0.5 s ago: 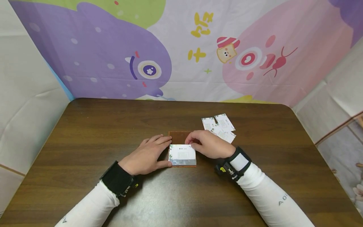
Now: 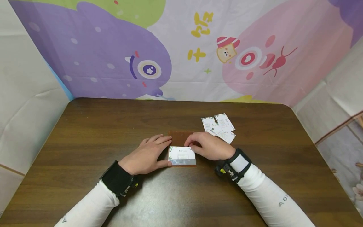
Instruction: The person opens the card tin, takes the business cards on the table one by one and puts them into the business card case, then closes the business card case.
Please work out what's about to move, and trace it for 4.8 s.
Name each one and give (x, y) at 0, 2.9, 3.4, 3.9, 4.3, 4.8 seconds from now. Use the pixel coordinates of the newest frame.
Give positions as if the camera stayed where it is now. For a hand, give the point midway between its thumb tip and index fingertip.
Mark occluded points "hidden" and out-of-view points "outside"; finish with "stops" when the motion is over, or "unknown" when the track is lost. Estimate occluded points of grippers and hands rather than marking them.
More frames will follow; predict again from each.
right hand: (186, 145) (207, 125) (216, 120) (220, 121) (222, 122) (223, 126)

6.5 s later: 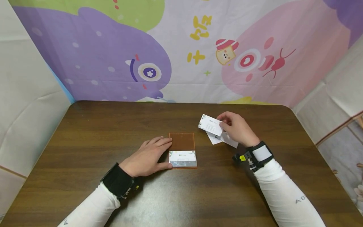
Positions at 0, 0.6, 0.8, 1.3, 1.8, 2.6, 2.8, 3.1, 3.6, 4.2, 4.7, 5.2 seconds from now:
white floral business card: (211, 125) (202, 130) (198, 133) (191, 138) (185, 144) (182, 147) (182, 149) (182, 150) (182, 153) (183, 157) stops
right hand: (216, 121) (207, 125) (204, 127) (196, 132) (190, 136) (187, 139) (187, 140) (187, 142) (187, 145) (187, 148) stops

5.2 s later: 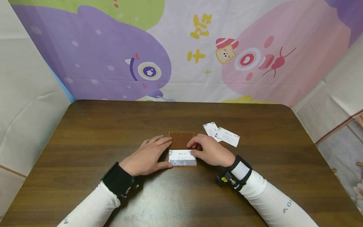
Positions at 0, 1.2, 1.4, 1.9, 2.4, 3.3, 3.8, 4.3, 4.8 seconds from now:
white floral business card: (227, 137) (227, 137) (227, 137) (227, 137) (228, 136) (228, 137) (227, 137) (223, 135) (216, 134)
right hand: (188, 148) (205, 140) (210, 138) (219, 137) (225, 136) (227, 136) (228, 132) (226, 129) (219, 128)

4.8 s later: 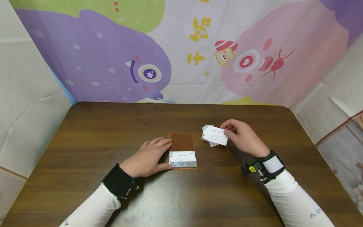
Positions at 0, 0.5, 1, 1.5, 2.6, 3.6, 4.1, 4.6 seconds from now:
white floral business card: (215, 135) (206, 136) (197, 139) (190, 142) (182, 147) (183, 154) (183, 157) (183, 158)
right hand: (219, 129) (211, 130) (201, 132) (195, 134) (187, 139) (188, 146) (188, 148) (188, 150)

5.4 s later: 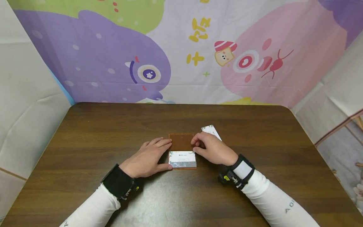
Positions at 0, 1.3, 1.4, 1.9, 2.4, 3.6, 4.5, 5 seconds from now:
white floral business card: (212, 133) (211, 134) (211, 134) (214, 134) (213, 135) (206, 133) (195, 135) (188, 140)
right hand: (190, 146) (207, 133) (208, 133) (212, 135) (213, 136) (212, 128) (200, 129) (192, 132)

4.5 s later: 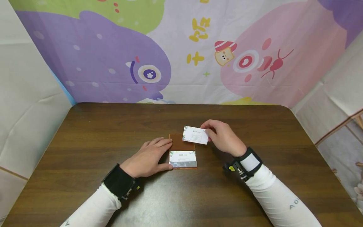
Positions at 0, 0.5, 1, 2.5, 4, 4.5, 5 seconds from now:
white floral business card: (195, 135) (188, 140) (184, 143) (183, 153) (183, 158) stops
right hand: (201, 129) (192, 132) (188, 135) (187, 144) (187, 149) (190, 148) (193, 153)

